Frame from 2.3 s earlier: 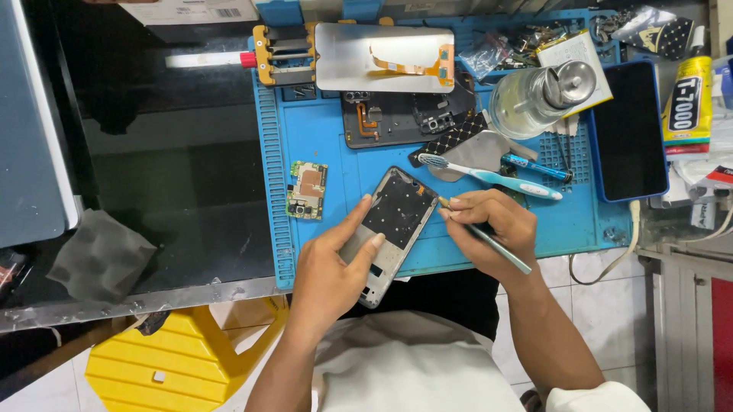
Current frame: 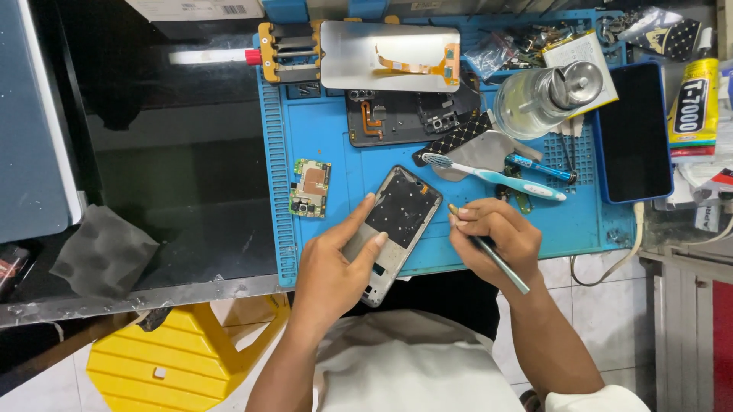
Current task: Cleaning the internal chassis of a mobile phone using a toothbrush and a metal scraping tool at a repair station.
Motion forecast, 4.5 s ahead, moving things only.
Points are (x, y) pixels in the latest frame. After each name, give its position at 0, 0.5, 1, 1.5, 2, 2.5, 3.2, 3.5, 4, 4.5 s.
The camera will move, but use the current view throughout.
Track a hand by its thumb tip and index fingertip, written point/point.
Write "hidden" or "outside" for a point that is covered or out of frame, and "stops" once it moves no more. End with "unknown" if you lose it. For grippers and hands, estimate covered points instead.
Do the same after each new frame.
grey phone chassis: (391, 236) (390, 236) (391, 235) (394, 244) (397, 255) (395, 254) (404, 256) stops
metal scraping tool: (489, 248) (477, 247) (496, 246) (492, 242) (488, 231) (480, 231) (474, 248) (468, 253) (472, 243) (470, 250)
left hand: (382, 241)/(374, 196) (381, 240)/(373, 197) (378, 242)/(368, 197) (383, 250)/(367, 235) (386, 251)/(366, 200) (382, 249)/(366, 200) (399, 252)/(387, 219) (396, 251)/(385, 218) (391, 244)/(378, 200) (390, 249)/(372, 201)
right hand: (455, 213)/(463, 233) (447, 214)/(453, 232) (458, 212)/(468, 230) (450, 213)/(460, 219) (444, 206)/(456, 216) (437, 205)/(446, 216) (440, 211)/(452, 232) (441, 217)/(451, 238) (435, 209)/(448, 229) (435, 213)/(448, 232)

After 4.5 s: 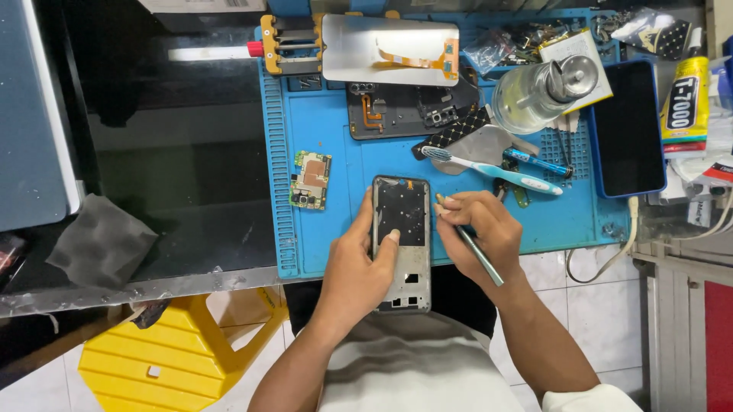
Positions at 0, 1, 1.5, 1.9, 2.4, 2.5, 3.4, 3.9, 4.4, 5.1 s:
metal scraping tool: (470, 240) (466, 242) (464, 247) (465, 253) (473, 244) (476, 240) (450, 238) (448, 229) (484, 233) (464, 239)
right hand: (436, 204)/(448, 222) (441, 206)/(450, 227) (438, 207)/(449, 229) (440, 211)/(449, 234) (442, 207)/(455, 225) (443, 206)/(456, 222) (455, 205)/(424, 183) (454, 203)/(426, 172) (441, 208)/(450, 206) (434, 205)/(436, 211)

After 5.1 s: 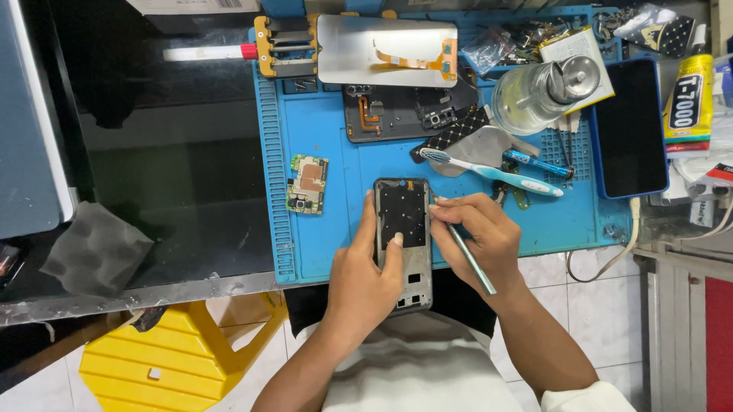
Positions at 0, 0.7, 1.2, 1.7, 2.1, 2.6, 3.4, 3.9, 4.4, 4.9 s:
grey phone chassis: (403, 246) (404, 244) (403, 246) (399, 245) (388, 244) stops
metal scraping tool: (463, 243) (457, 248) (458, 247) (468, 239) (476, 232) (481, 227) (493, 211) (488, 196) (492, 206) (490, 212)
left hand: (394, 240)/(373, 194) (395, 241)/(375, 194) (394, 241)/(373, 196) (394, 242)/(367, 193) (378, 228)/(370, 186) (377, 229)/(369, 185) (378, 236)/(367, 192) stops
right hand: (432, 208)/(434, 215) (427, 210)/(431, 222) (429, 207)/(431, 218) (434, 206)/(435, 212) (436, 206)/(436, 211) (434, 205)/(436, 210) (445, 201)/(445, 202) (436, 195)/(441, 197) (440, 196)/(448, 202) (439, 198)/(444, 205)

